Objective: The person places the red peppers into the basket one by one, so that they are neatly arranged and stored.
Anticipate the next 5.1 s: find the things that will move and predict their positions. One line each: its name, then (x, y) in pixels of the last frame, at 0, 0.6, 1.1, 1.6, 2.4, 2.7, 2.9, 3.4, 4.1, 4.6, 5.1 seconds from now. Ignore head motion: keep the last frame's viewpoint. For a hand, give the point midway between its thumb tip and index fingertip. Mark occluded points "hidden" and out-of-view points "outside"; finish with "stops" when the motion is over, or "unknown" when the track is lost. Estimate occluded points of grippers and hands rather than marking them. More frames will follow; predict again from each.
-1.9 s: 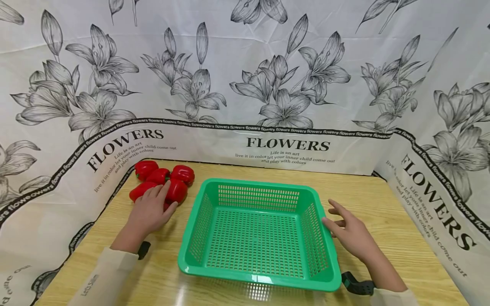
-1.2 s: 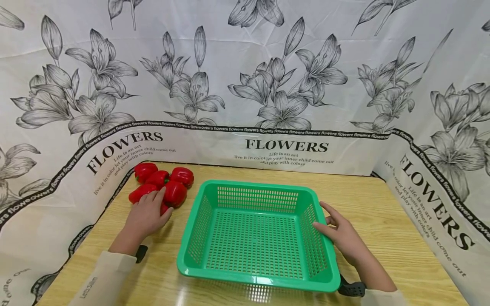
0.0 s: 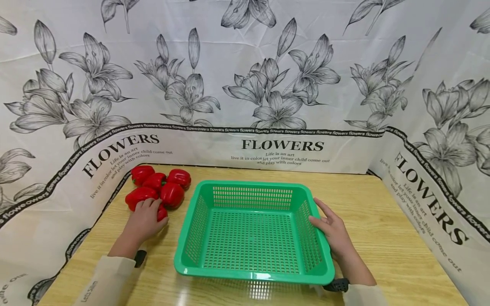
red bell pepper: (155, 213) (155, 215) (155, 215) (155, 215) (155, 215) (156, 215) (157, 212) (164, 203) (186, 197) (205, 198) (221, 201)
left hand: (172, 209) (171, 211) (171, 212) (171, 212) (171, 213) (172, 213) (173, 209) (180, 200) (202, 195) (223, 197) (238, 200)
right hand: (320, 206) (313, 216) (317, 207) stops

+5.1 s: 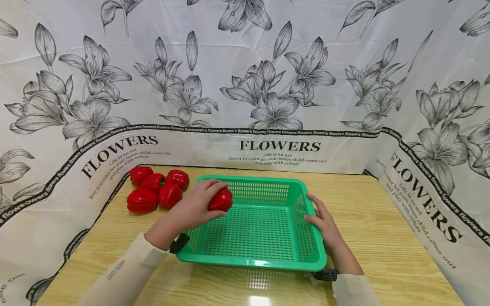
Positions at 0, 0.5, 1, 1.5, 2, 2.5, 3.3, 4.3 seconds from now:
red bell pepper: (218, 200) (229, 202) (244, 209) (253, 215) (261, 220) (267, 223) (280, 238) (279, 243)
left hand: (235, 199) (246, 202) (262, 210) (270, 215) (277, 221) (282, 223) (294, 237) (285, 223)

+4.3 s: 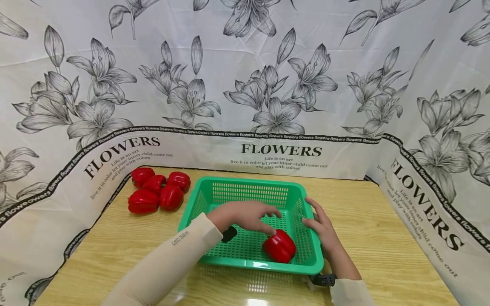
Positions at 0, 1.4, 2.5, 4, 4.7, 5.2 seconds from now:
left hand: (286, 226) (247, 191) (218, 176) (194, 179) (189, 185) (186, 192)

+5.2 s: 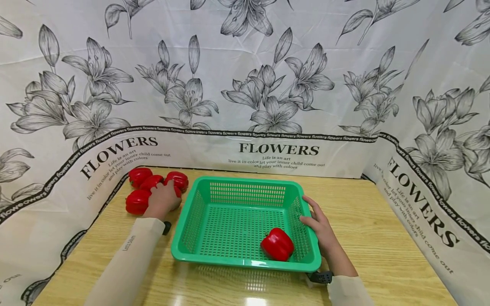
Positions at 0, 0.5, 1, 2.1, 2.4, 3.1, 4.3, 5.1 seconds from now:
red bell pepper: (170, 196) (170, 194) (170, 192) (178, 178) (183, 175) (198, 175) (227, 191) (244, 201)
left hand: (184, 192) (183, 192) (182, 190) (189, 172) (194, 169) (210, 171) (239, 188) (257, 200)

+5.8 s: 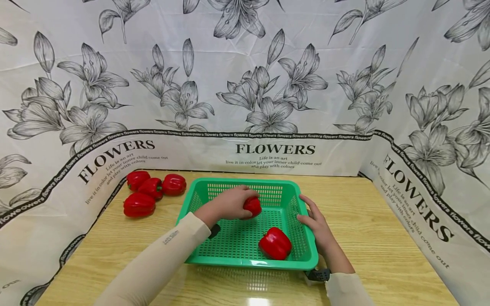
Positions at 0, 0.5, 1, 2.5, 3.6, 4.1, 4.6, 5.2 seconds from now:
red bell pepper: (250, 207) (257, 209) (262, 212) stops
left hand: (264, 205) (269, 208) (275, 212) (281, 204) (255, 185) (240, 182) (226, 181) (212, 181)

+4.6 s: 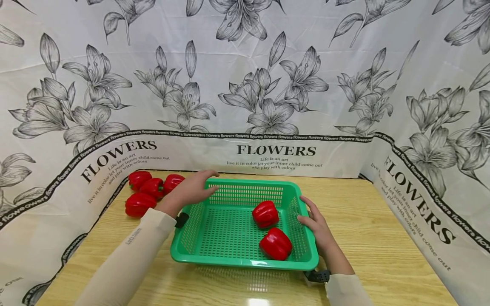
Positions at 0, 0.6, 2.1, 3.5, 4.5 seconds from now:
left hand: (227, 181) (213, 181) (183, 193) (161, 199) (155, 202)

